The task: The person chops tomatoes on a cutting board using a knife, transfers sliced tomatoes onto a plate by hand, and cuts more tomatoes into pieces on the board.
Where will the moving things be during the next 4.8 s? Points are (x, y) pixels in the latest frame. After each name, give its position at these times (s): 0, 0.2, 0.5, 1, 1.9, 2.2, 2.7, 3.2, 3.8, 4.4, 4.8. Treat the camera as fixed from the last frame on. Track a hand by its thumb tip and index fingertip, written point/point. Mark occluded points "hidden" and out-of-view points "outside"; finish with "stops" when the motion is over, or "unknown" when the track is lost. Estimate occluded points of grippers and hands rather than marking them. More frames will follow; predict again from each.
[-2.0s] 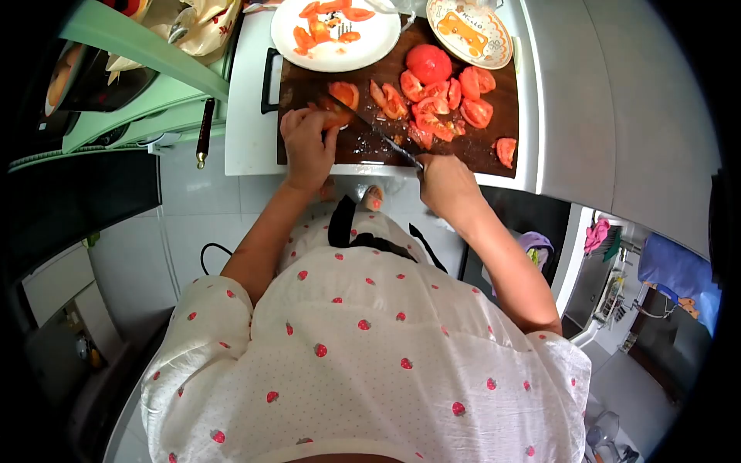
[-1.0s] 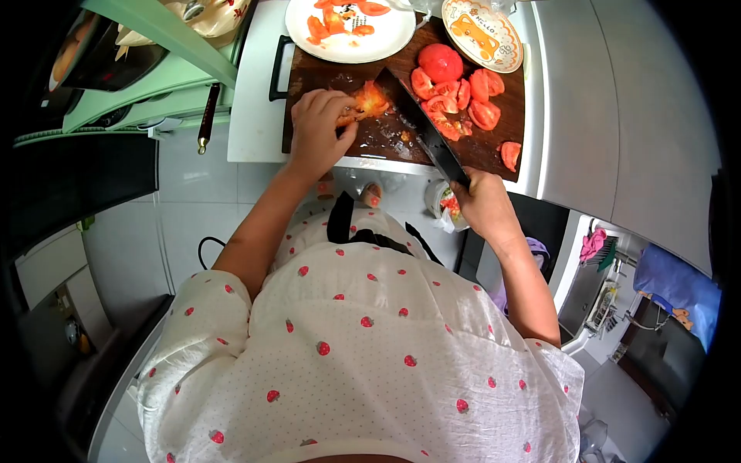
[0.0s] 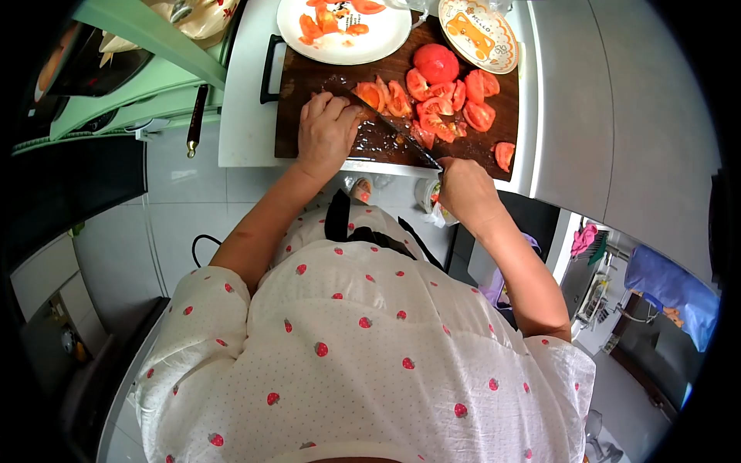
black cleaver: (396, 130) (404, 128) (424, 127) (437, 135) (415, 134) (439, 139) (435, 130) (427, 131) (416, 130) (428, 124) (431, 123)
bunch of tomato slices: (361, 104) (361, 108) (351, 112) (373, 101) (354, 114) (349, 112) (367, 108) (373, 110) (383, 115) (390, 113) (393, 113)
left hand: (355, 121)/(355, 111) (353, 122)/(356, 111) (344, 121)/(348, 106) (366, 116)/(373, 107) (348, 113)/(344, 97) (330, 119)/(317, 103) (346, 104)/(337, 77) (369, 131)/(364, 84) (378, 129)/(389, 110) (384, 126)/(392, 108) (386, 123)/(393, 104)
right hand: (450, 182)/(443, 176) (437, 183)/(434, 177) (445, 188)/(451, 188) (457, 200)/(460, 194) (444, 195)/(442, 184) (458, 201)/(462, 198) (455, 196)/(457, 186) (438, 187)/(444, 189) (455, 191)/(454, 185) (453, 187)/(453, 179) (459, 184)/(458, 176)

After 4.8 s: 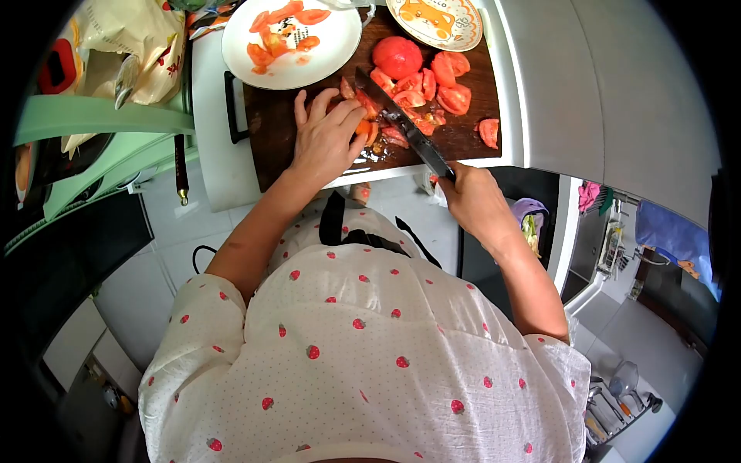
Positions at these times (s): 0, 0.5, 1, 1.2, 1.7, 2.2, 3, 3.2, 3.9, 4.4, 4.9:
black cleaver: (404, 124) (383, 123) (397, 120) (377, 125) (386, 135) (395, 136) (538, 133) (545, 143) (539, 146) (415, 135) (396, 123)
bunch of tomato slices: (366, 118) (363, 126) (342, 120) (341, 121) (348, 125) (365, 108) (286, 27) stops
tomato wedge: (454, 98) (454, 98) (454, 98) (454, 98) (454, 98) (454, 98) (454, 98) (454, 98) (465, 96) (345, 108) (345, 114)
left hand: (360, 134)/(362, 112) (358, 138)/(358, 121) (346, 161)/(323, 105) (351, 152)/(326, 94) (375, 142)/(355, 91) (398, 121)/(405, 91) (396, 64)/(401, 41) (405, 73)/(406, 38) (461, 102)/(476, 87) (349, 130)/(355, 105) (337, 125)/(343, 113)
right hand: (445, 181)/(444, 172) (428, 179)/(424, 176) (422, 183)/(427, 172) (406, 181)/(411, 176) (389, 179)/(400, 190) (389, 185)/(401, 194) (513, 166)/(516, 180) (521, 176)/(522, 190) (518, 184)/(518, 195) (442, 180)/(443, 181) (439, 166)/(440, 155)

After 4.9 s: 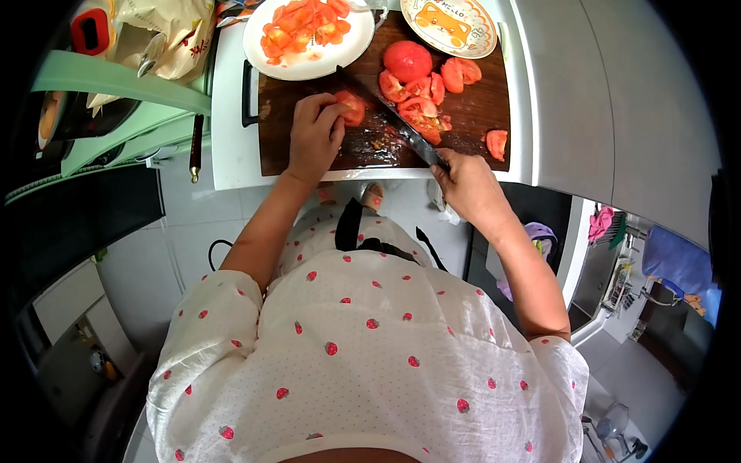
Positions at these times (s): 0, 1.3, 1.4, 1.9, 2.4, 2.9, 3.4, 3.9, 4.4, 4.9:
black cleaver: (396, 120) (372, 130) (370, 131) (389, 120) (387, 144) (390, 104) (498, 127) (503, 134) (446, 169) (445, 136)
round red tomato: (408, 61) (408, 61) (408, 61) (408, 61) (408, 61) (408, 61) (408, 61) (415, 62) (408, 58) (364, 81)
tomato wedge: (348, 109) (346, 112) (347, 113) (342, 111) (349, 114) (359, 76) (329, 22) hidden hidden hidden
left hand: (340, 119)/(345, 107) (334, 122)/(335, 113) (334, 124)/(334, 114) (320, 122)/(316, 104) (358, 118)/(349, 89) (369, 74)/(369, 54) (337, 41)/(340, 33) (409, 79)/(422, 49) (410, 76)/(415, 44) (345, 54)/(377, 68)
right hand: (435, 167)/(438, 157) (424, 184)/(425, 174) (418, 183)/(419, 174) (425, 178)/(428, 178) (390, 189)/(404, 198) (386, 164)/(402, 175) (476, 169)/(478, 189) (496, 190)/(498, 202) (484, 207)/(484, 201) (473, 183)/(473, 182)

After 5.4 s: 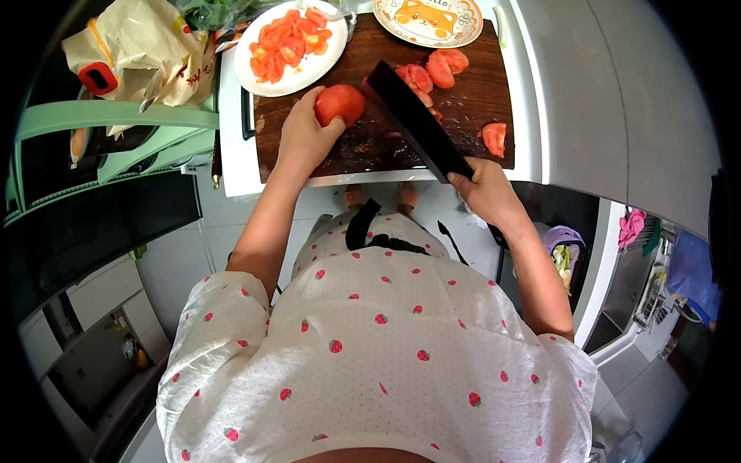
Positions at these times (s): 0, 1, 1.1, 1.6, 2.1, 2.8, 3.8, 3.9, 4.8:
black cleaver: (419, 124) (414, 123) (413, 123) (388, 119) (400, 118) (389, 122) (393, 128) (387, 135) (355, 136)
round red tomato: (339, 105) (351, 111) (353, 112) (353, 119) (337, 106) (337, 108) (320, 125) (325, 123) (318, 123)
left hand: (337, 117)/(323, 92) (353, 122)/(338, 98) (354, 122)/(340, 98) (354, 131)/(341, 108) (335, 130)/(322, 108) (338, 125)/(330, 110) (320, 143)/(313, 135) (328, 140)/(319, 134) (320, 140)/(313, 136)
right hand: (450, 175)/(452, 176) (448, 181)/(454, 186) (447, 182)/(454, 187) (427, 171)/(431, 168) (431, 174)/(442, 177) (430, 174)/(439, 176) (427, 180)/(436, 180) (429, 189)/(437, 184) (416, 190)/(421, 184)

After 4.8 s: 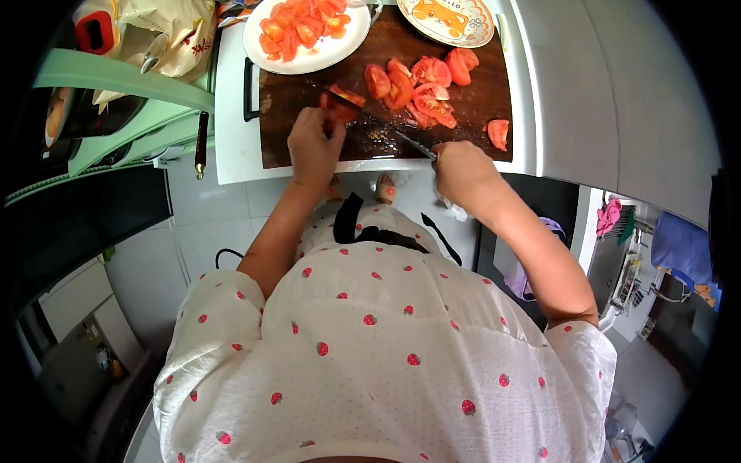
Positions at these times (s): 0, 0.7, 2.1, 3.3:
black cleaver: (379, 122) (421, 114) (423, 122) (449, 100)
round red tomato: (339, 105) (323, 110) (357, 101) (361, 88)
left hand: (338, 123)/(332, 118) (306, 109)/(303, 91) (347, 113)/(356, 101) (355, 97)/(355, 86)
right hand: (438, 177)/(442, 172) (448, 175)/(455, 176) (454, 174)/(457, 170) (466, 165)/(472, 173)

